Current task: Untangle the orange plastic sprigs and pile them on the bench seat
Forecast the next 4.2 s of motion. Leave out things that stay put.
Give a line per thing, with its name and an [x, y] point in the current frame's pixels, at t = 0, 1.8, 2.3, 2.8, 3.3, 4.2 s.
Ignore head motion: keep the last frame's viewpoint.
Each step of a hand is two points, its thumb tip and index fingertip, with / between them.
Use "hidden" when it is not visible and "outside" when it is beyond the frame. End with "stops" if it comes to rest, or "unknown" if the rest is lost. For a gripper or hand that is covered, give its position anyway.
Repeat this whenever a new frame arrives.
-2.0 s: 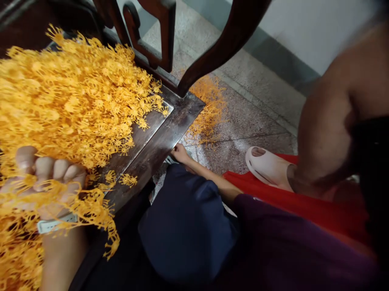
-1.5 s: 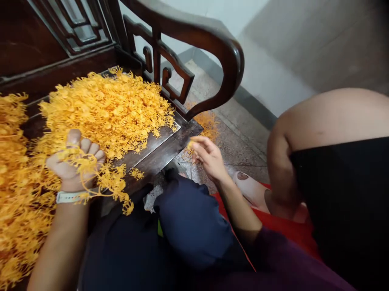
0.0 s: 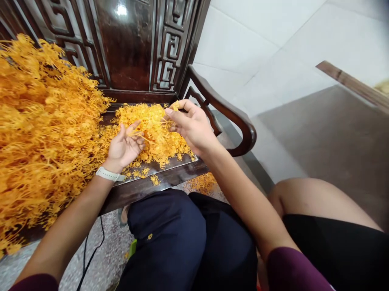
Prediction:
branched orange plastic sprig: [149, 137] [130, 149] [142, 156] [144, 156] [146, 155] [149, 154]
small orange plastic floret: [175, 107] [206, 121] hidden hidden hidden hidden
left hand: [123, 121]/[138, 124] [118, 118]/[121, 141] [139, 131]/[142, 140] [146, 142]/[147, 141] [143, 142]/[148, 144] [152, 140]/[157, 151]
right hand: [162, 110]/[172, 112] [213, 105]/[207, 118] [185, 124]/[185, 123] [166, 125]/[162, 125] [149, 138]/[149, 147] [174, 124]/[178, 127]

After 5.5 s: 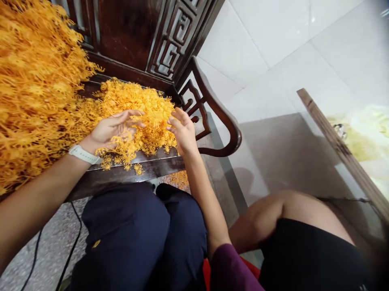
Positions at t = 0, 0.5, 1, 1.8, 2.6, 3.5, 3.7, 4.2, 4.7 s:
branched orange plastic sprig: [125, 141] [135, 140] [135, 140] [135, 141] [129, 144] [139, 140] [138, 137] [123, 132] [138, 132]
left hand: [129, 113]/[141, 114] [135, 114]/[145, 108] [143, 121]/[150, 120] [140, 119]/[137, 128] [140, 120]/[140, 126] [132, 114]/[126, 129] [131, 113]/[125, 128] [113, 97]/[119, 106] [132, 109]/[140, 114]
right hand: [170, 115]/[174, 106] [141, 133]/[139, 119] [144, 127]/[147, 130] [148, 123]/[150, 124] [162, 115]/[159, 114] [157, 125]/[160, 130] [154, 125]/[161, 127] [169, 118]/[169, 115] [155, 119]/[153, 116]

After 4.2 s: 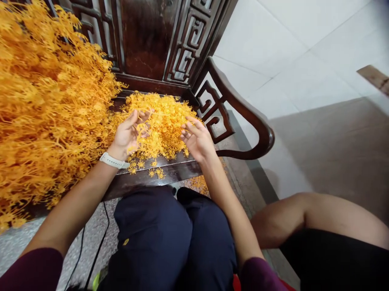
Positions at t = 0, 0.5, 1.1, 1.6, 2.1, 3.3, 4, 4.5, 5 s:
branched orange plastic sprig: [146, 139] [159, 139] [150, 151] [149, 152] [46, 126] [255, 121] [161, 147] [143, 144] [148, 153]
small orange plastic floret: hidden hidden [172, 135] [174, 145] [218, 204] hidden hidden hidden hidden
left hand: [137, 109]/[142, 117] [153, 118]/[160, 122] [149, 116]/[149, 126] [150, 124]/[146, 136] outside/[16, 82] [289, 118]/[276, 102] [165, 141]/[161, 147] [156, 140]/[146, 142] unknown
right hand: [188, 123]/[188, 119] [174, 125]/[172, 122] [171, 135]/[173, 134] [173, 146]/[176, 148] [212, 185]/[212, 193] [269, 153]/[250, 152] [180, 139]/[182, 133] [155, 142]/[158, 143] [165, 142]/[166, 144]

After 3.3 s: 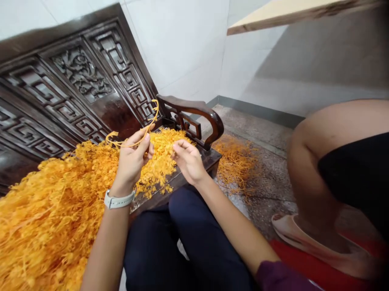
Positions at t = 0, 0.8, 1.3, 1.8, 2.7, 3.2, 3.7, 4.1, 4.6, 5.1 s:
branched orange plastic sprig: [143, 145] [146, 175] [139, 178] [141, 182] [136, 180] [124, 190] [154, 156] [128, 150] [111, 153] [142, 165]
left hand: [152, 135]/[155, 127] [146, 170]/[150, 174] [143, 172]/[142, 176] unknown
right hand: [174, 146]/[175, 149] [153, 163]/[155, 158] [143, 174]/[147, 173] [145, 171]/[150, 171] [161, 186]/[163, 185] [152, 186]/[155, 184] [185, 154]/[150, 159] [129, 146]/[140, 147] [103, 154]/[112, 156] [133, 170]/[138, 170]

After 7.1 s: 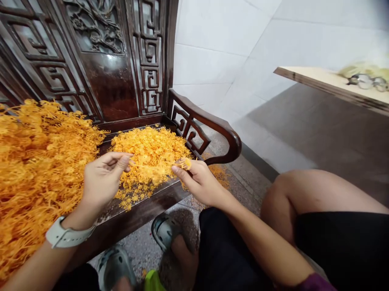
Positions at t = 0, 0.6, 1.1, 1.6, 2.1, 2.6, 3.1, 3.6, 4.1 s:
branched orange plastic sprig: [164, 168] [171, 153] [178, 156] [180, 152] [182, 149] [170, 162] [172, 158] [168, 159] [184, 141]
small orange plastic floret: hidden hidden hidden hidden hidden hidden [149, 195] [151, 204] [134, 211]
left hand: [132, 157]/[129, 158] [127, 181]/[119, 182] [151, 210]/[163, 219] [130, 197]/[133, 199] [140, 168]/[137, 149] [155, 180]/[153, 184] [161, 197]/[157, 207] [161, 209]/[160, 218] [146, 213]/[148, 208]
right hand: [170, 171]/[184, 181] [179, 138]/[188, 154] [179, 131]/[186, 147] unknown

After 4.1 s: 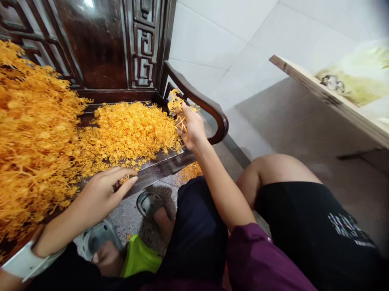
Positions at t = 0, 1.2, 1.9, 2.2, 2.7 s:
branched orange plastic sprig: [179, 116] [200, 107] [176, 118] [161, 130] [135, 152]
small orange plastic floret: [125, 179] [146, 181] hidden hidden hidden
left hand: [137, 181]/[139, 177] [144, 187]/[145, 196] [112, 159]/[108, 147] [133, 169]/[131, 157] [127, 164]/[128, 161]
right hand: [186, 95]/[174, 111] [201, 95]/[196, 108] [175, 106]/[175, 118] [164, 108]/[159, 122] [124, 153]/[128, 161]

